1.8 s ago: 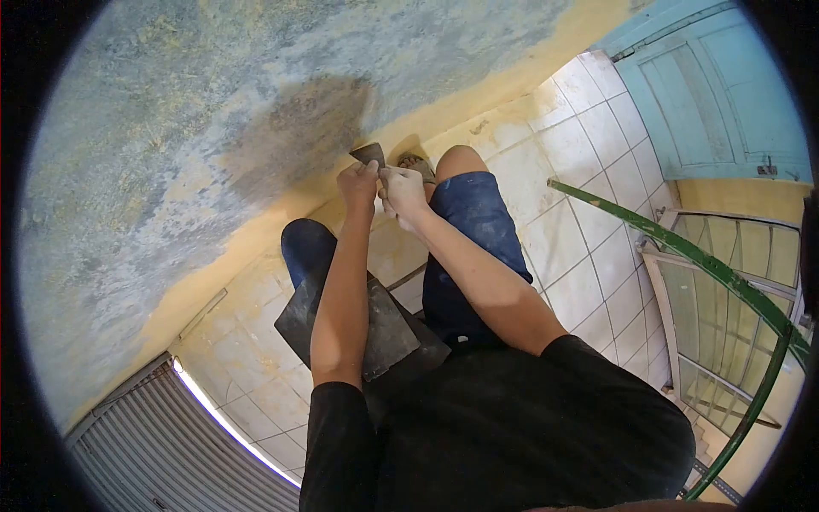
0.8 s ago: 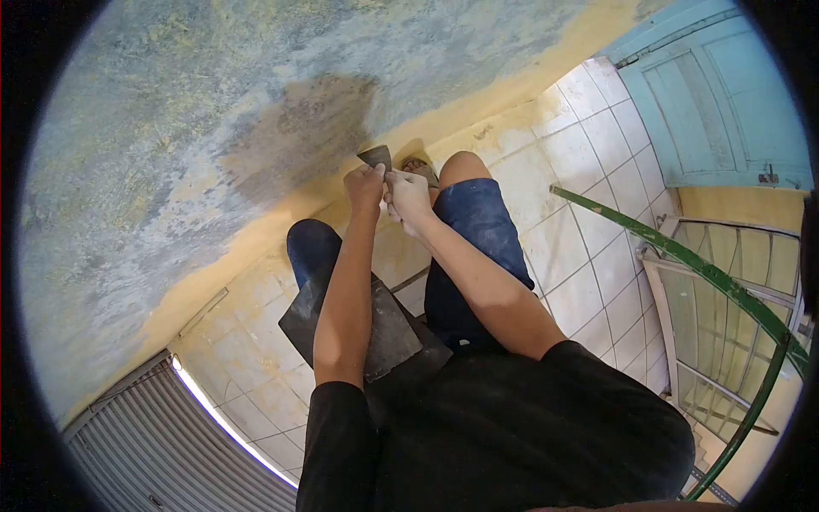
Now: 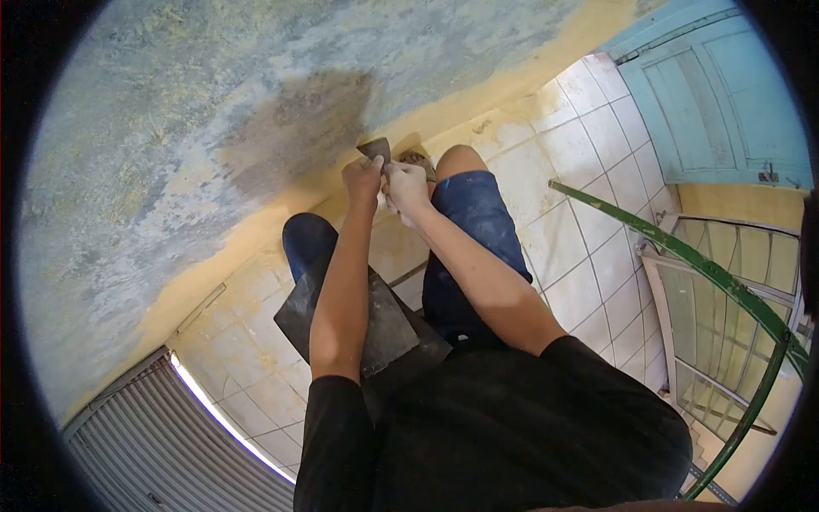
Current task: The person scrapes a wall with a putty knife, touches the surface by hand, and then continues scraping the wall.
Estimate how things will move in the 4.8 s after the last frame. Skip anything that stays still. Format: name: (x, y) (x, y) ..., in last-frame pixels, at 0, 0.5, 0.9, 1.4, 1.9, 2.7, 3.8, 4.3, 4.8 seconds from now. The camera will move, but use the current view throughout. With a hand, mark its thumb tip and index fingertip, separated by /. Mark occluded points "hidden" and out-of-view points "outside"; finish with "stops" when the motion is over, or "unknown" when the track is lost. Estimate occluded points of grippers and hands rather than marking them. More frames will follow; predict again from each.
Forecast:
metal putty knife: (377, 150) (378, 166) (377, 180) (388, 179) (394, 147) (395, 139) stops
left hand: (377, 160)/(375, 170) (370, 165)/(371, 173) (349, 177)/(334, 179) (369, 170)/(375, 174) (390, 148)/(389, 147) (396, 145)/(390, 140) (395, 147)/(397, 148) (392, 148)/(389, 142) (391, 151)/(391, 143)
right hand: (387, 169)/(384, 179) (388, 180)/(388, 190) (393, 187)/(399, 184) (405, 185)/(418, 184) (414, 177)/(419, 164) (410, 167)/(413, 147) (405, 164)/(409, 156) (407, 159)/(414, 156) (407, 157)/(411, 151)

